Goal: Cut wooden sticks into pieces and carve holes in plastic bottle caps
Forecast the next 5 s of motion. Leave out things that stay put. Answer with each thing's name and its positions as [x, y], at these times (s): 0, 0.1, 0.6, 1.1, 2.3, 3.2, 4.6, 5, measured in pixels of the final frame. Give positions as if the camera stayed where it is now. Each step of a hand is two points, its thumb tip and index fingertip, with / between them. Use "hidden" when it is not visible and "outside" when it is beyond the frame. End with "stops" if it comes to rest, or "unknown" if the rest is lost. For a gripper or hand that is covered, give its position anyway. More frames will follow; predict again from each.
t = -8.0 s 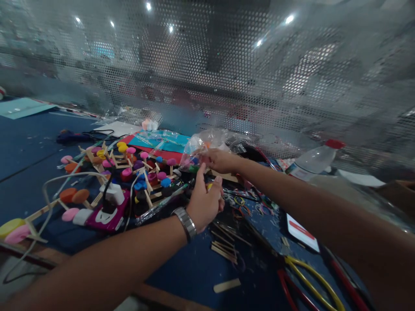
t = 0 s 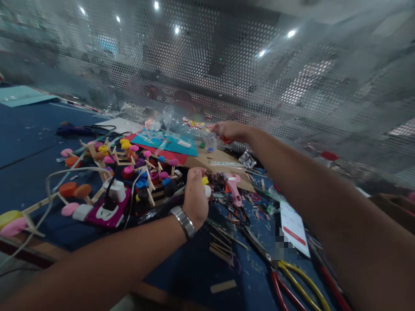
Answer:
yellow bottle cap: [205, 181] [204, 180] [228, 196] [242, 213] [253, 202] [224, 199] [189, 144] [189, 144]
white bottle cap: [207, 191] [206, 189] hidden hidden [242, 210] [225, 208] [205, 155] [205, 155]
orange bottle cap: hidden [222, 122] [320, 161] [301, 172] [384, 219] [274, 207] [254, 215] [240, 203]
orange bottle cap: [226, 139] [234, 139] [333, 217] [319, 226] [404, 287] [298, 247] hidden hidden
pink bottle cap: hidden hidden [317, 186] [303, 196] [381, 245] [284, 227] [267, 223] [266, 225]
left hand: [198, 170]/[204, 173] [198, 169]/[204, 173] [251, 190]/[242, 200] [274, 213]/[255, 220] [277, 194]/[266, 203] [229, 182]/[242, 195] [257, 224]/[266, 215] [244, 213]/[243, 199]
right hand: [209, 127]/[208, 131] [220, 121]/[220, 130] [336, 157]/[291, 165] [327, 172]/[263, 173] outside/[347, 236] [274, 203]/[272, 214] [252, 220]/[247, 221] [249, 237]/[247, 225]

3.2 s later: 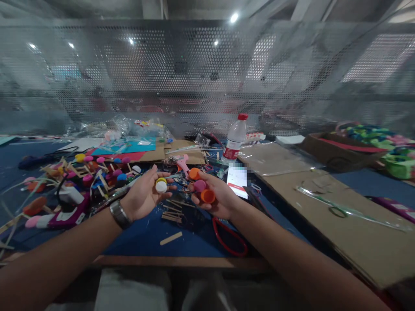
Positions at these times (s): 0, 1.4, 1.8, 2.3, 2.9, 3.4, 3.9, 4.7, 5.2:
yellow bottle cap: [161, 181] [133, 146] stops
white bottle cap: [161, 187] [148, 152] stops
orange bottle cap: [194, 174] [183, 185] [172, 180] [175, 186] [176, 188] [176, 188] [176, 187] [175, 185] [166, 183]
orange bottle cap: [207, 196] hidden hidden hidden [195, 202] [192, 202] stops
pink bottle cap: [200, 186] [194, 187] [195, 190] [195, 194] [202, 190] [217, 218] [222, 214] [211, 199] [211, 199]
red utility knife: [256, 197] [256, 197] [256, 197] [256, 197] hidden hidden hidden [271, 213] [220, 174]
left hand: [157, 167]/[169, 173] [183, 190]/[191, 182] [176, 186]/[175, 176] [176, 192]/[180, 183] [176, 195]/[180, 185] [177, 195]/[180, 185] [178, 194]/[180, 181] [182, 192]/[179, 185] [176, 186]/[173, 183]
right hand: [195, 171]/[191, 180] [181, 188]/[183, 192] [185, 203]/[183, 194] [187, 208]/[182, 193] [191, 201]/[187, 187] [212, 202]/[213, 200] [219, 216]/[219, 215] [266, 217]/[265, 208] [218, 182]/[211, 167]

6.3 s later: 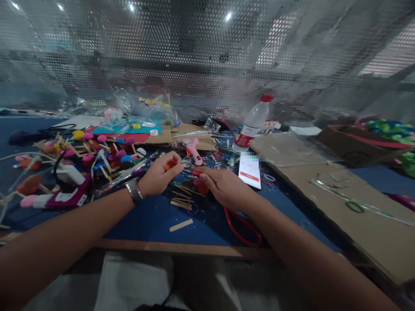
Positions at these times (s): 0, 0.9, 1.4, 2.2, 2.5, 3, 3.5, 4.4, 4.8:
orange bottle cap: [171, 164] [167, 167] [160, 161] [160, 161] [161, 160] [165, 163] [169, 166] [168, 166] [168, 170]
red utility knife: [200, 174] [204, 185] [204, 185] [204, 185] [204, 185] [202, 170] [201, 172] [207, 177] [205, 182]
pink glue gun: [194, 151] [191, 147] [206, 127] [208, 133] [207, 139] [204, 143] stops
left hand: [185, 164]/[178, 169] [184, 167]/[176, 171] [177, 158]/[170, 165] [178, 159]/[171, 164] [177, 158]/[171, 164] [174, 153]/[169, 160] [191, 171]/[177, 165] [192, 174]/[175, 167] [187, 172]/[177, 172]
right hand: [198, 174]/[189, 172] [190, 158]/[197, 160] [207, 136]/[214, 138] [207, 139]/[216, 141] [203, 145]/[210, 144] [197, 171]/[194, 159] [201, 174]/[192, 168] [205, 177]/[193, 166] [207, 180]/[191, 168]

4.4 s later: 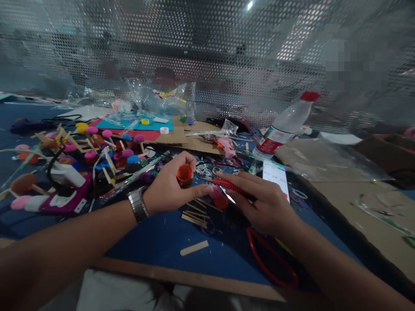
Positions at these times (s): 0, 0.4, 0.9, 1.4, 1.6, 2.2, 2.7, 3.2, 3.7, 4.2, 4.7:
orange bottle cap: [185, 174] [185, 180] [184, 183] [185, 175] [189, 174] [196, 174] [193, 163] stops
red utility knife: [227, 187] [226, 193] [231, 199] [233, 197] [235, 198] [232, 195] [234, 192] [232, 193] [231, 199] [231, 202] [230, 202]
left hand: [216, 188]/[193, 175] [210, 185]/[196, 183] [217, 193]/[193, 188] [217, 196]/[197, 175] [197, 169]/[197, 177] [195, 166]/[199, 179] [205, 164]/[206, 165] [200, 160]/[208, 170] [201, 162]/[206, 168] [203, 163]/[206, 170] [202, 163]/[205, 166]
right hand: [228, 189]/[214, 175] [231, 194]/[214, 179] [234, 198]/[219, 180] [237, 194]/[227, 184] [238, 198]/[230, 185] [235, 195]/[222, 181] [239, 179]/[231, 197] [230, 181]/[236, 208] [230, 188]/[230, 210] [227, 187]/[230, 214] [225, 189]/[227, 214]

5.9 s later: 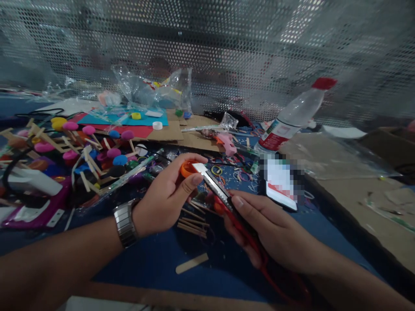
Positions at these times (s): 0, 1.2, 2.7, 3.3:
left hand: [204, 173]/[206, 165] [195, 164]/[200, 167] [201, 172]/[206, 165] [199, 164]/[204, 163]

